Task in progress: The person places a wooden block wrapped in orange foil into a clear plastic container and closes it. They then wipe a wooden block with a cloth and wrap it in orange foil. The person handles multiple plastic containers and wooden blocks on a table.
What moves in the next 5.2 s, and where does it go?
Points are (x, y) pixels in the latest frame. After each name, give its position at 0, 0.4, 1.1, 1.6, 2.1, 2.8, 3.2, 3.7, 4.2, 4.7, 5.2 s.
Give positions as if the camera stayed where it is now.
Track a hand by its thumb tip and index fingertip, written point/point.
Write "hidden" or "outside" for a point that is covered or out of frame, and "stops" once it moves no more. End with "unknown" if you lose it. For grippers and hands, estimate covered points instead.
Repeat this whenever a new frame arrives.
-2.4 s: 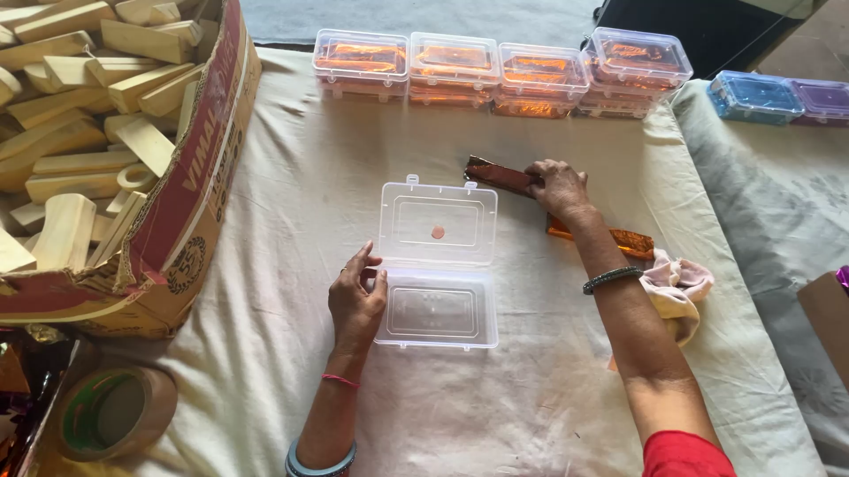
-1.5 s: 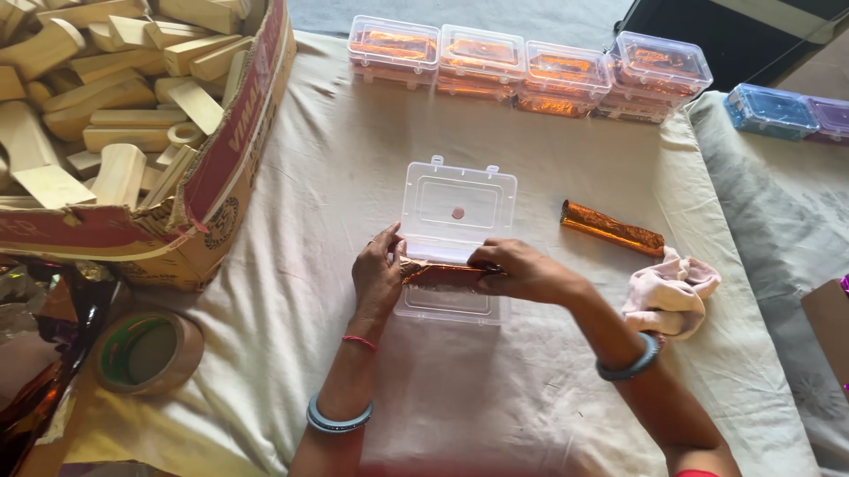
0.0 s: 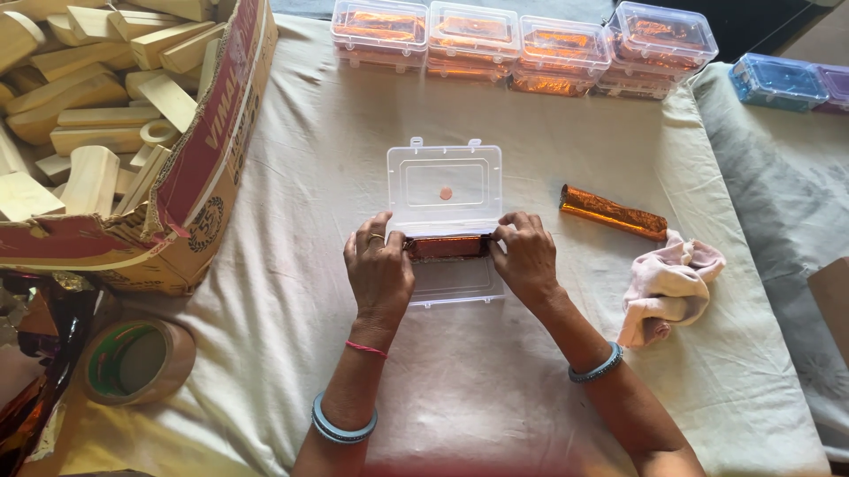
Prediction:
bright orange foil-wrapped block: (613, 212) (613, 212) (607, 213) (611, 224) (554, 242) (455, 276) stops
left hand: (404, 251)/(401, 241) (405, 254)/(405, 253) (405, 242)/(400, 229) (398, 240)/(394, 226) (395, 240)/(392, 229) (419, 257)/(412, 258) (422, 263)/(415, 262) (440, 289)/(425, 271) (433, 295)/(427, 269) (433, 294)/(426, 269) (436, 282)/(423, 261)
right hand: (492, 244)/(497, 238) (492, 246)/(489, 239) (609, 204)/(610, 194) (623, 232)/(625, 220) (576, 247)/(567, 228) (460, 275)/(453, 261) (497, 266)/(488, 247) (481, 286)/(476, 275) (482, 291)/(469, 259) (483, 297)/(479, 267) (503, 289)/(502, 276)

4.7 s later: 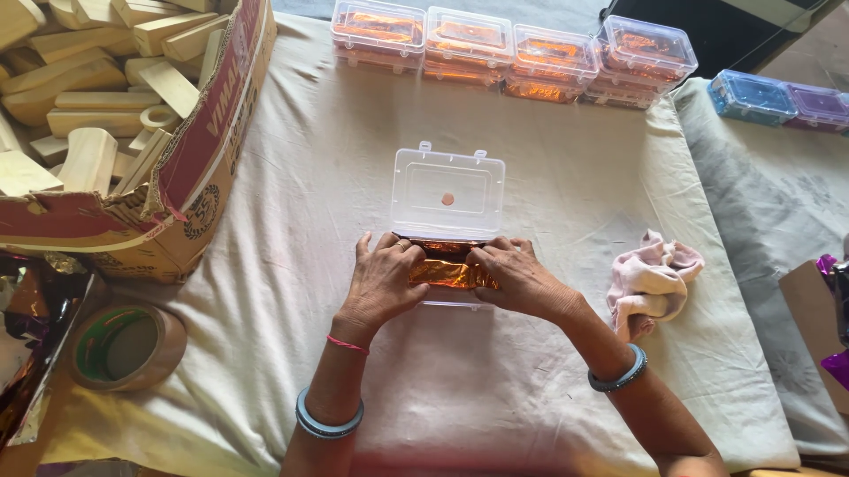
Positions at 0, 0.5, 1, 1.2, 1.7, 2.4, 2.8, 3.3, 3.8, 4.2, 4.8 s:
clear plastic container with red sticker: (446, 238) (445, 237) (446, 237) (448, 238) (452, 238) (452, 237) (450, 240) (450, 238) (455, 266) (452, 264) (456, 243)
dark copper foil-wrapped block: (446, 249) (446, 249) (447, 249) (449, 249) (454, 250) (453, 250) (449, 252) (447, 253) (453, 251) (449, 250) (448, 229)
bright orange foil-wrapped block: (447, 273) (452, 274) (446, 272) (448, 274) (452, 275) (449, 276) (449, 276) (449, 276) (448, 270) (447, 270) (451, 250)
left hand: (425, 288)/(419, 263) (428, 276)/(415, 255) (396, 269)/(398, 267) (389, 255)/(396, 247) (400, 257)/(401, 254) (401, 258)/(403, 245) (400, 253)/(401, 239) (380, 233)/(382, 217) (372, 221)/(382, 207) (408, 248)/(410, 219) (409, 242)/(397, 212)
right hand: (473, 292)/(470, 262) (494, 283)/(493, 271) (491, 277)/(491, 268) (495, 272)/(496, 262) (497, 273)/(496, 265) (497, 264)/(500, 244) (496, 266)/(496, 251) (515, 198)/(515, 184) (495, 333)/(479, 286) (485, 309)/(487, 258) (500, 271)/(506, 239)

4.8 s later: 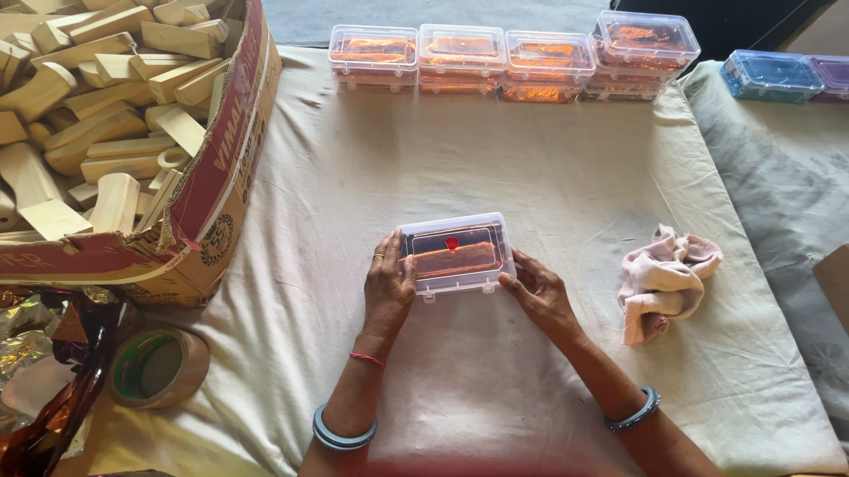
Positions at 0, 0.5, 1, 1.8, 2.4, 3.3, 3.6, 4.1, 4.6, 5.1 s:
clear plastic container with red sticker: (456, 254) (466, 248) (469, 248) (474, 246) (467, 245) (513, 58) (523, 51) (528, 48) (541, 38) (539, 42)
dark copper foil-wrapped block: (452, 241) (465, 235) (467, 233) (471, 232) (463, 233) (505, 50) hidden hidden hidden hidden
bright orange foil-wrapped block: (455, 261) (466, 252) (469, 252) (472, 250) (465, 249) (507, 63) (518, 56) (522, 55) hidden hidden
left hand: (410, 257)/(397, 229) (417, 256)/(403, 241) (429, 257)/(408, 228) (456, 287)/(415, 224) (430, 262)/(416, 238) (486, 66)/(482, 63) (494, 52)/(491, 54) (495, 52)/(487, 65) (552, 87)/(566, 46) (567, 73)/(566, 48)
right hand: (501, 280)/(508, 248) (524, 266)/(523, 243) (529, 265)/(526, 243) (532, 264)/(529, 243) (523, 264)/(525, 240) (544, 221)/(558, 197) (532, 224)/(543, 195) (532, 232)/(540, 201) (532, 232)/(540, 200) (531, 240)/(536, 208)

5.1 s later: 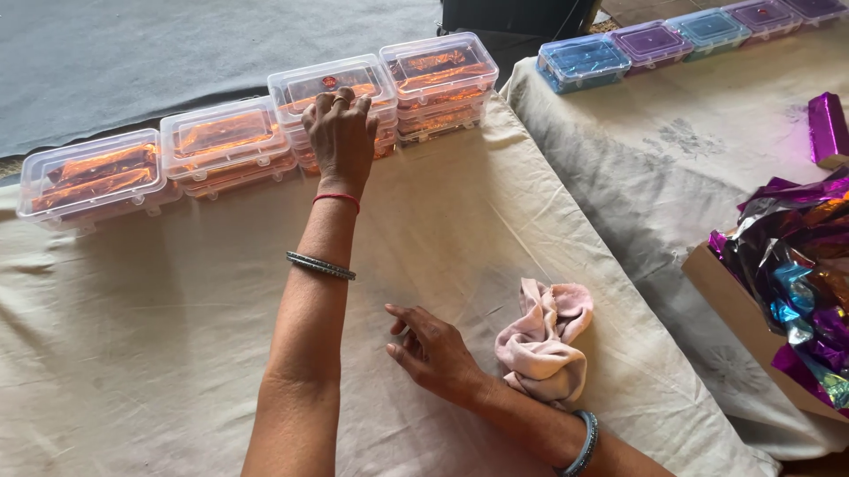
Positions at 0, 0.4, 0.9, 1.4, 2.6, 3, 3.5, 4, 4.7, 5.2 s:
left hand: (380, 121)/(367, 94) (374, 114)/(366, 101) (384, 126)/(373, 99) (343, 124)/(341, 101) (322, 137)/(311, 116) (319, 132)/(314, 110) (331, 164)/(314, 109) (317, 184)/(295, 131) (359, 153)/(325, 84) (359, 161)/(344, 104)
right hand: (390, 350)/(387, 306) (392, 350)/(386, 314) (394, 352)/(388, 322) (397, 350)/(390, 325) (396, 352)/(389, 332) (396, 351)/(390, 333) (397, 356)/(391, 338) (398, 358)/(393, 341) (396, 355)/(389, 337) (400, 345)/(394, 328)

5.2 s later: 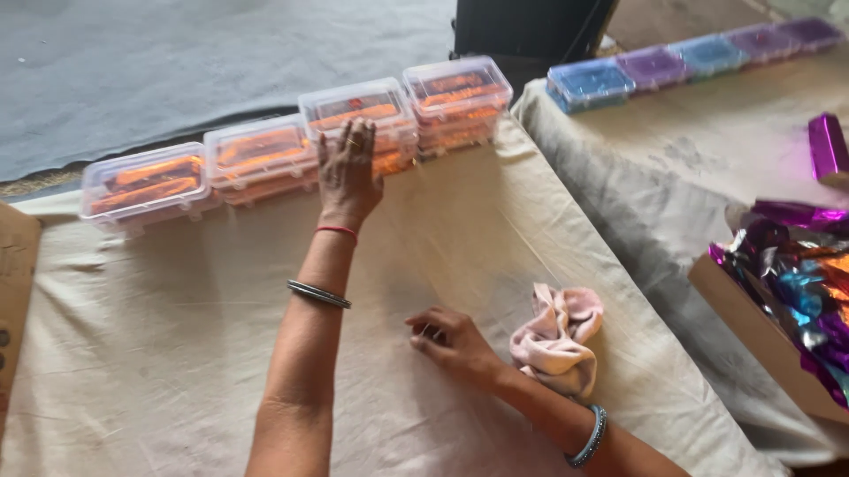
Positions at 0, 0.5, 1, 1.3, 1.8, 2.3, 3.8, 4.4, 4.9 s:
clear plastic container with red sticker: (357, 114) (366, 112) (366, 114) (368, 104) (354, 316) (341, 364) (348, 351) (353, 124) (374, 81)
dark copper foil-wrapped block: hidden hidden hidden hidden (355, 296) (347, 335) (354, 317) (349, 113) hidden
bright orange foil-wrapped block: hidden hidden hidden hidden (364, 316) (355, 358) (360, 343) (355, 125) (375, 87)
left hand: (380, 169)/(368, 117) (376, 178)/(383, 128) (383, 183)/(382, 125) (381, 182)/(377, 120) (315, 317)/(318, 302) (312, 353)/(308, 337) (297, 357)/(296, 332) (323, 132)/(324, 139) (333, 90)/(330, 102)
right hand: (416, 340)/(411, 324) (422, 121)/(427, 133) (412, 118)/(425, 125) (412, 108)/(430, 114) (427, 296)/(426, 276) (415, 365)/(407, 333) (433, 329)/(428, 304) (422, 366)/(417, 337) (426, 368)/(421, 341)

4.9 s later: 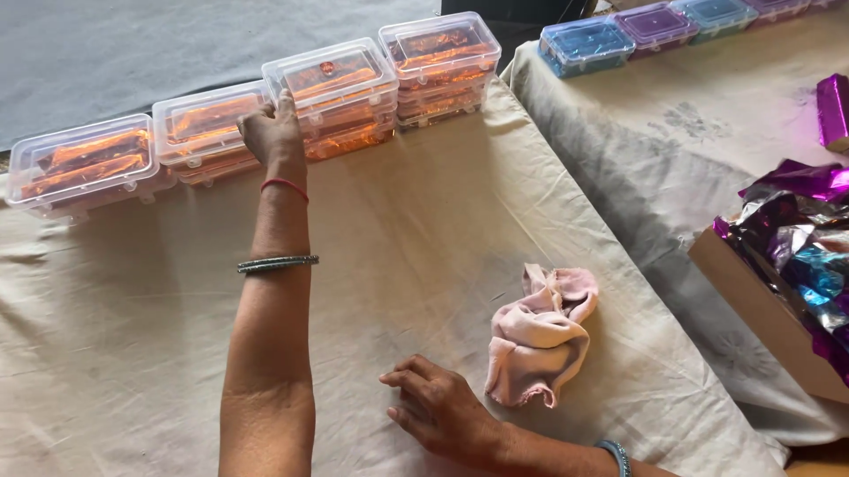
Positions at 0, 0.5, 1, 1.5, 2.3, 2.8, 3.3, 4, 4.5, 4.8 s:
clear plastic container with red sticker: (329, 81) (339, 104) (339, 104) (339, 104) (335, 85) (340, 83) (334, 78) stops
left hand: (286, 91)/(284, 103) (300, 181)/(287, 159) outside outside outside outside outside outside outside outside
right hand: (391, 413)/(385, 382) (390, 406)/(382, 387) (504, 366)/(520, 329) (475, 342)/(487, 284) (357, 124)/(360, 122) (357, 116)/(361, 115) (450, 250)/(451, 231) (370, 216)/(375, 185) (425, 188)/(429, 179) (478, 269)/(495, 227)

